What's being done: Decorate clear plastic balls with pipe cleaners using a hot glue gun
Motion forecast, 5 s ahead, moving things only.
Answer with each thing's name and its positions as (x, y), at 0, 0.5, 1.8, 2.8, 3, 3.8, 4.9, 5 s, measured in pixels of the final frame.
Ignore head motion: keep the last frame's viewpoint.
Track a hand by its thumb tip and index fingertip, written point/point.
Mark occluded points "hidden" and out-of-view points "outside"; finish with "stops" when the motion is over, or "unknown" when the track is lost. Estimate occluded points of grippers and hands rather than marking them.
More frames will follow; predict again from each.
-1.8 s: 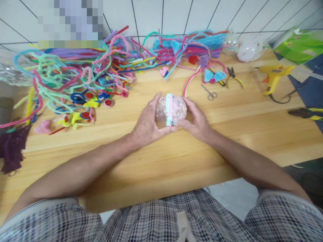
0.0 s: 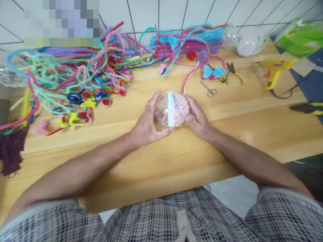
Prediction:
left hand: (175, 136)/(161, 91) (169, 130)/(164, 93) (158, 107)/(164, 94) (158, 108)/(163, 93) (163, 115)/(161, 90) (160, 111)/(163, 93) (154, 108)/(163, 95) (155, 109)/(162, 94)
right hand: (185, 120)/(175, 94) (180, 121)/(175, 94) (174, 126)/(177, 92) (174, 122)/(175, 93) (175, 118)/(174, 96) (173, 123)/(172, 96) (171, 128)/(172, 94) (172, 126)/(172, 95)

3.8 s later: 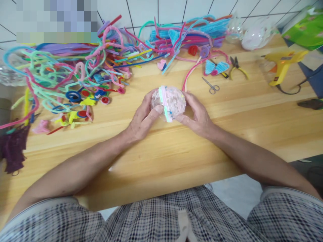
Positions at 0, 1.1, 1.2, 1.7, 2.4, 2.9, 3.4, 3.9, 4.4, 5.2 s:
clear plastic ball with pastel pipe cleaner band: (169, 103) (169, 106) (169, 106) (167, 107) (167, 107) (167, 107) (167, 108) (168, 108) (167, 108) (169, 111)
left hand: (160, 109)/(163, 90) (153, 105)/(163, 92) (154, 107)/(162, 91) (168, 123)/(161, 90) (168, 124)/(163, 90) (171, 127)/(163, 90) (171, 127)/(164, 90) (174, 129)/(165, 91) (173, 129)/(165, 93) (175, 132)/(170, 96)
right hand: (174, 121)/(172, 92) (172, 126)/(172, 91) (172, 124)/(172, 92) (172, 123)/(172, 96) (171, 129)/(174, 94) (170, 127)/(175, 94) (171, 127)/(175, 94) (171, 128)/(175, 95) (171, 129)/(176, 95) (172, 134)/(171, 105)

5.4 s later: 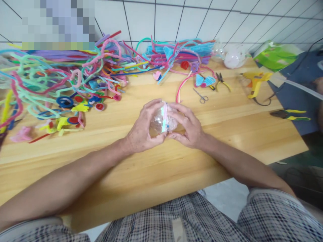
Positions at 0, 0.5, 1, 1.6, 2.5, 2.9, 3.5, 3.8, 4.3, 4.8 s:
left hand: (169, 137)/(165, 104) (168, 135)/(165, 105) (168, 135)/(170, 110) (169, 136)/(174, 116) (166, 131)/(164, 104) (167, 133)/(166, 107) (168, 133)/(171, 110) (169, 136)/(173, 113) (169, 134)/(172, 111) (164, 128)/(162, 103)
right hand: (167, 140)/(164, 114) (172, 134)/(170, 114) (175, 121)/(177, 122) (180, 124)/(179, 127) (181, 111)/(185, 112) (180, 109)/(178, 110) (173, 122)/(174, 123) (178, 125)/(177, 127) (176, 123)/(175, 126) (179, 121)/(181, 122)

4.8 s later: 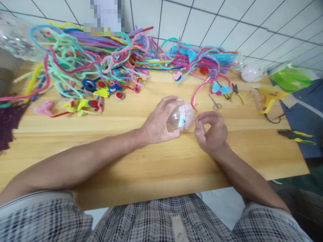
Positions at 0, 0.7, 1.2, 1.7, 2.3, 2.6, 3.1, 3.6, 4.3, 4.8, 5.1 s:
clear plastic ball with pastel pipe cleaner band: (181, 116) (179, 110) (177, 111) (178, 111) (176, 105) (177, 107) stops
yellow hot glue gun: (271, 97) (271, 97) (271, 97) (253, 103) (221, 114) (210, 124) (207, 128) stops
left hand: (178, 127)/(183, 102) (185, 124)/(180, 94) (179, 123)/(178, 93) (178, 122)/(178, 93) (180, 121)/(175, 90) (181, 124)/(177, 90) (182, 125)/(179, 91) stops
right hand: (194, 122)/(197, 124) (194, 105)/(194, 104) (252, 103)/(255, 105) unknown

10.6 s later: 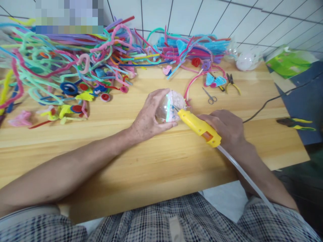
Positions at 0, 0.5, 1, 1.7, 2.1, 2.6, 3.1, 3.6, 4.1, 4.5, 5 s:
clear plastic ball with pastel pipe cleaner band: (171, 106) (170, 107) (171, 106) (171, 107) (172, 108) (170, 105) (170, 105) (164, 98) stops
yellow hot glue gun: (199, 128) (200, 128) (200, 129) (203, 127) (207, 125) (208, 121) (208, 117) (204, 102) (204, 106) stops
left hand: (177, 127)/(172, 91) (177, 129)/(171, 91) (176, 128)/(170, 89) (177, 128)/(171, 91) (177, 127)/(172, 91) (176, 124)/(170, 89) (176, 124)/(170, 89) (173, 117)/(160, 82) (173, 118)/(162, 83) stops
right hand: (201, 125)/(195, 119) (201, 126)/(194, 121) (199, 128)/(193, 122) (197, 124)/(197, 126) (197, 128)/(196, 126) unknown

